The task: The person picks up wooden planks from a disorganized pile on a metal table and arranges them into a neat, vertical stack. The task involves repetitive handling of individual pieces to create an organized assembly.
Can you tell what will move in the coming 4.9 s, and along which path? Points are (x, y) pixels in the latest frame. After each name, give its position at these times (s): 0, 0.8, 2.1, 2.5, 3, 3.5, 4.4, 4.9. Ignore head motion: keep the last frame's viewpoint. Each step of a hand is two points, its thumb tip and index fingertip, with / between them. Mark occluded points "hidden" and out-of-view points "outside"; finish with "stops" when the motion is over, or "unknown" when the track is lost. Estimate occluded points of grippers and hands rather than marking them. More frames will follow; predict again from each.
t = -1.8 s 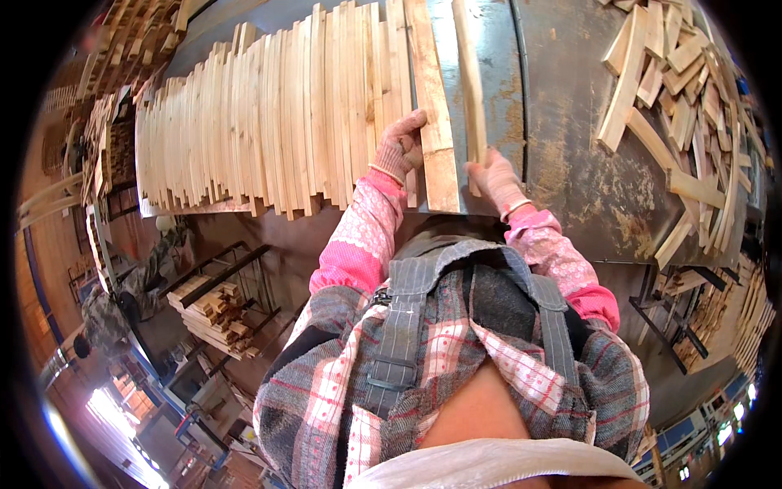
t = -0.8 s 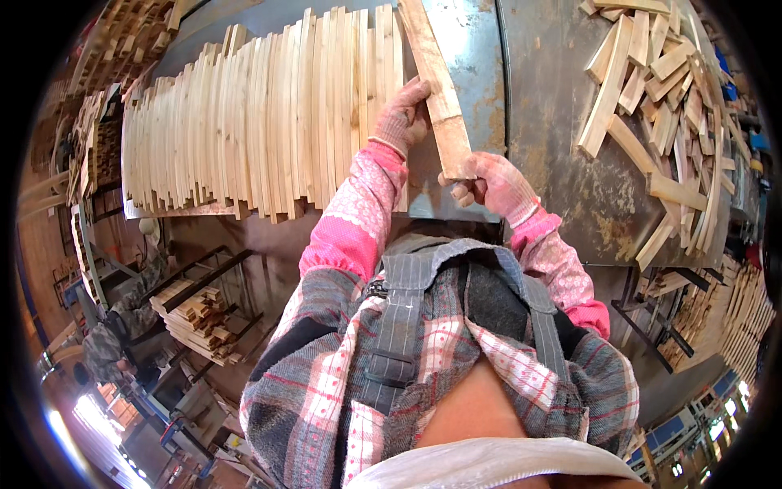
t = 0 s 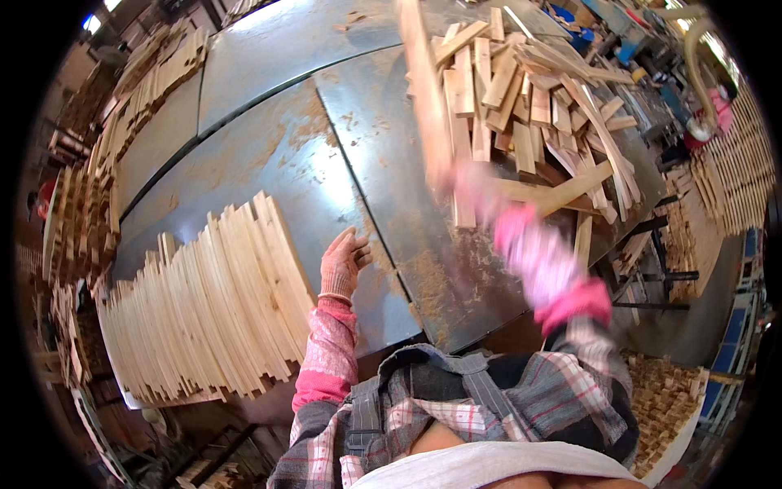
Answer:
bundle of wooden planks: hidden hidden (525, 182) (384, 245) (356, 279) (353, 267) (365, 266) (366, 284)
long wooden plank: hidden hidden hidden hidden hidden hidden (383, 237) (399, 256)
left hand: (349, 235)/(353, 229) (521, 10)/(502, 15) (499, 221)/(503, 211) (385, 281)/(385, 263) (378, 339)/(350, 331) (377, 316)/(350, 312) (362, 321)/(350, 316) (358, 284)/(356, 282)
right hand: (443, 180)/(444, 183) (578, 115)/(581, 120) (540, 218)/(530, 209) (421, 257)/(409, 254) (393, 317)/(386, 309) (393, 318)/(407, 303) (407, 313)/(411, 293) (420, 293)/(418, 282)

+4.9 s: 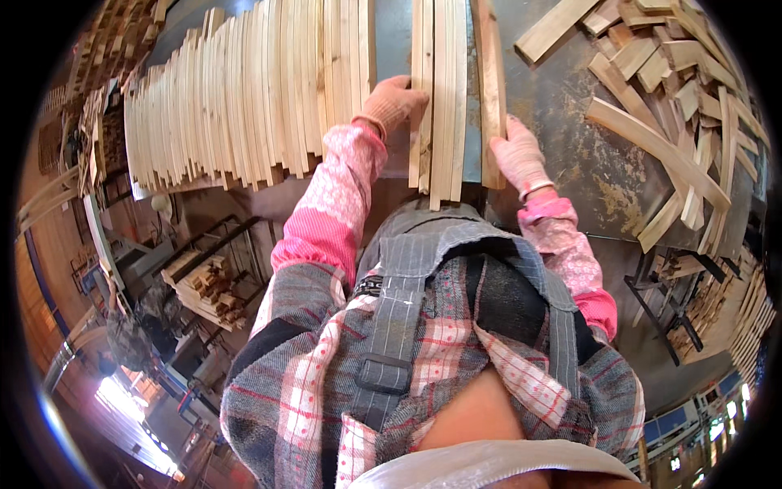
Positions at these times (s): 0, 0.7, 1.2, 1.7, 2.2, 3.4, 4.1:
bundle of wooden planks: (437, 98) (433, 85) (445, 77) (448, 97) (445, 118) (393, 67) hidden
long wooden plank: (490, 86) (525, 85) (423, 69) (411, 84) (416, 138) (345, 70) (722, 200)
tan wooden plank: hidden hidden hidden hidden hidden (563, 15) outside
left hand: (427, 95)/(425, 93) (423, 90)/(416, 87) (406, 78)/(409, 70) (405, 75)/(411, 76) (447, 67)/(445, 51) (357, 64)/(363, 62) (525, 15)/outside
right hand: (495, 138)/(496, 125) (531, 152)/(528, 131) (422, 141)/(456, 111) (469, 123)/(468, 111) (448, 96)/(463, 69) (465, 60)/(484, 33) (671, 246)/(676, 239)

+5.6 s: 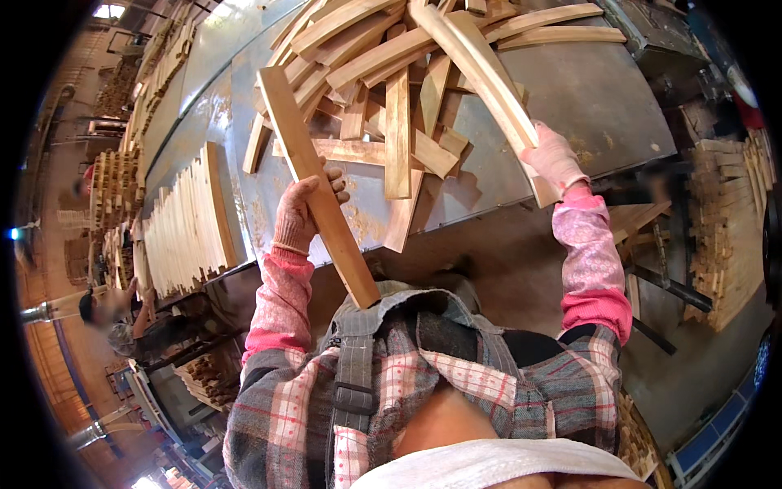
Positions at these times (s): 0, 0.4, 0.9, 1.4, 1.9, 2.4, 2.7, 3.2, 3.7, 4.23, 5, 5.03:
long wooden plank: (491, 92) (311, 161) hidden hidden hidden hidden hidden hidden hidden hidden hidden hidden
tan wooden plank: (315, 183) (299, 192) (319, 218) (273, 223) (265, 214) (259, 202) (247, 204) (259, 203) (250, 204) (235, 211) stops
pale wooden plank: hidden (501, 120) (501, 120) (429, 125) (266, 202) (258, 196) (247, 202) (264, 201) (251, 203) (235, 212) (213, 239) (212, 240)
left hand: (316, 176)/(328, 159) (279, 177)/(287, 176) (326, 212)/(293, 213) (270, 211)/(255, 214) (253, 201)/(243, 196) (243, 205)/(243, 197) (238, 222)/(236, 213) (246, 273)/(255, 275) (256, 266)/(262, 264) (249, 279)/(259, 273) (225, 281)/(234, 276) (226, 280)/(235, 275)
right hand: (519, 155)/(533, 126) (353, 253)/(366, 229) (422, 190)/(431, 172) (434, 211)/(441, 183) (263, 218)/(273, 210) (253, 225)/(265, 211) (247, 226)/(258, 215) (226, 148)/(234, 137) (218, 142)/(227, 133) (195, 158)/(198, 156) (234, 207)/(248, 194) (233, 211)/(244, 196)

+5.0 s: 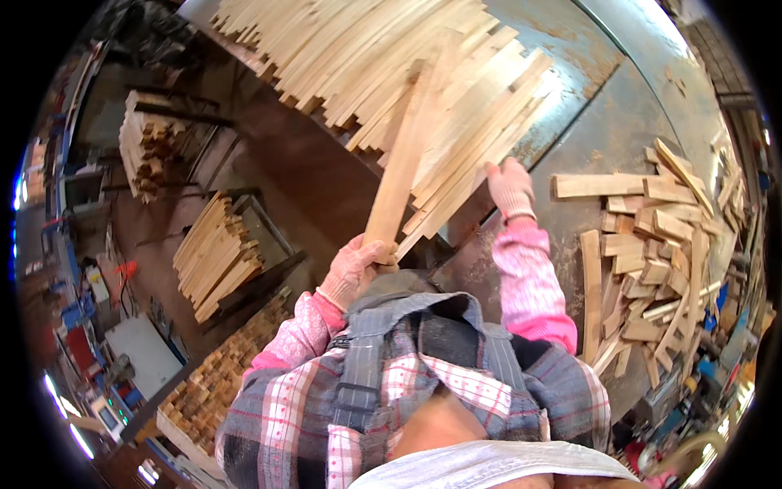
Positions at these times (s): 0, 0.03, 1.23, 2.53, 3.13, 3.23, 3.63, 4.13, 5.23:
pale wooden plank: (409, 147) (409, 148) (228, 267) hidden hidden hidden hidden hidden hidden
bundle of wooden planks: hidden hidden hidden (668, 264) (629, 313) (625, 307) (578, 251) (530, 201) (482, 183)
left hand: (380, 244)/(387, 236) (382, 245)/(390, 238) (225, 254)/(224, 247) (490, 160)/(487, 129) (613, 303)/(615, 300) (598, 296)/(603, 293) (495, 254)/(518, 237) (492, 252)/(492, 212) (449, 222)/(452, 162)
right hand: (479, 161)/(496, 166) (475, 165)/(494, 164) (340, 224)/(356, 211) (666, 260)/(653, 254) (616, 315)/(610, 297) (597, 311)/(598, 291) (527, 283)/(534, 276) (507, 236)/(528, 238) (498, 195)/(526, 187)

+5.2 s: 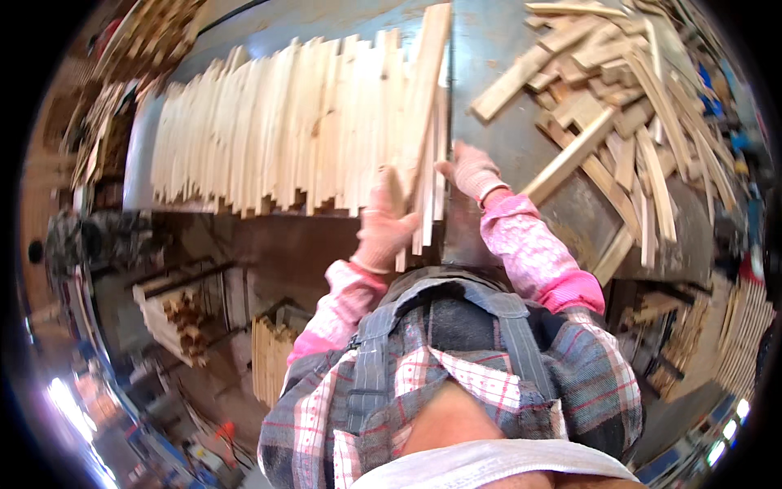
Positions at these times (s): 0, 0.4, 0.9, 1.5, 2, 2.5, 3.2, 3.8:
bundle of wooden planks: (428, 165) (482, 160) hidden hidden hidden hidden hidden hidden
long wooden plank: (420, 110) (566, 207) (674, 345) (660, 315) hidden hidden hidden hidden
flat wooden plank: (513, 79) (513, 79) (546, 135) (534, 192) (584, 174) (524, 181) (478, 119) (468, 103)
pale wooden plank: hidden hidden hidden hidden (637, 163) (672, 203) (490, 120) (482, 102)
left hand: (422, 213)/(391, 167) (442, 193)/(460, 139) (533, 189)/(526, 178) (547, 205)/(535, 192) (586, 222)/(573, 215) (538, 237)/(534, 229) (491, 184)/(477, 179) (496, 203)/(473, 170)
right hand: (450, 164)/(469, 141) (637, 232)/(645, 218) (650, 345)/(645, 346) (654, 319)/(651, 322) (696, 282)/(697, 274) (682, 210)/(679, 207) (497, 194)/(491, 189) (476, 146)/(487, 151)

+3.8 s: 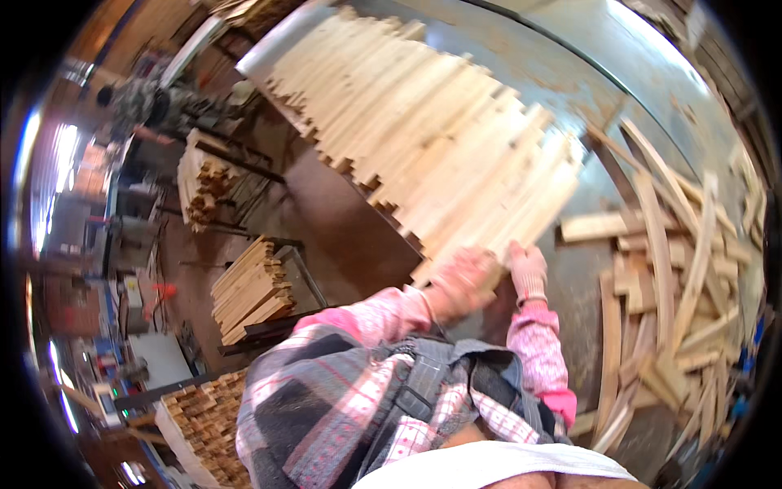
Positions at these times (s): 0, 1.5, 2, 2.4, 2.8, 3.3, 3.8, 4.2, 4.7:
light wooden plank: hidden (673, 194) (683, 213) (633, 203) (595, 195) (472, 174) (469, 163) (436, 134) (431, 144)
pair of wooden planks: hidden (677, 392) (660, 408) (637, 422) (654, 305) (481, 183) (476, 173) (444, 146) (440, 151)
pair of wooden planks: hidden (606, 240) (606, 240) (606, 240) (606, 240) (606, 240) (606, 240) (602, 243) (542, 239)
left hand: (487, 295)/(489, 260) (610, 143)/(609, 127) (652, 177)/(652, 152) (590, 221)/(591, 203) (555, 217)/(556, 211) (452, 215)/(454, 205) (468, 188)/(458, 148) (427, 161)/(426, 135) (536, 257)/(538, 236)
right hand: (508, 244)/(516, 254) (671, 370)/(672, 398) (650, 404)/(654, 416) (647, 420)/(644, 418) (599, 350)/(634, 329) (465, 212)/(482, 207) (587, 247)/(620, 272) (573, 245)/(595, 266) (497, 266)/(509, 269)

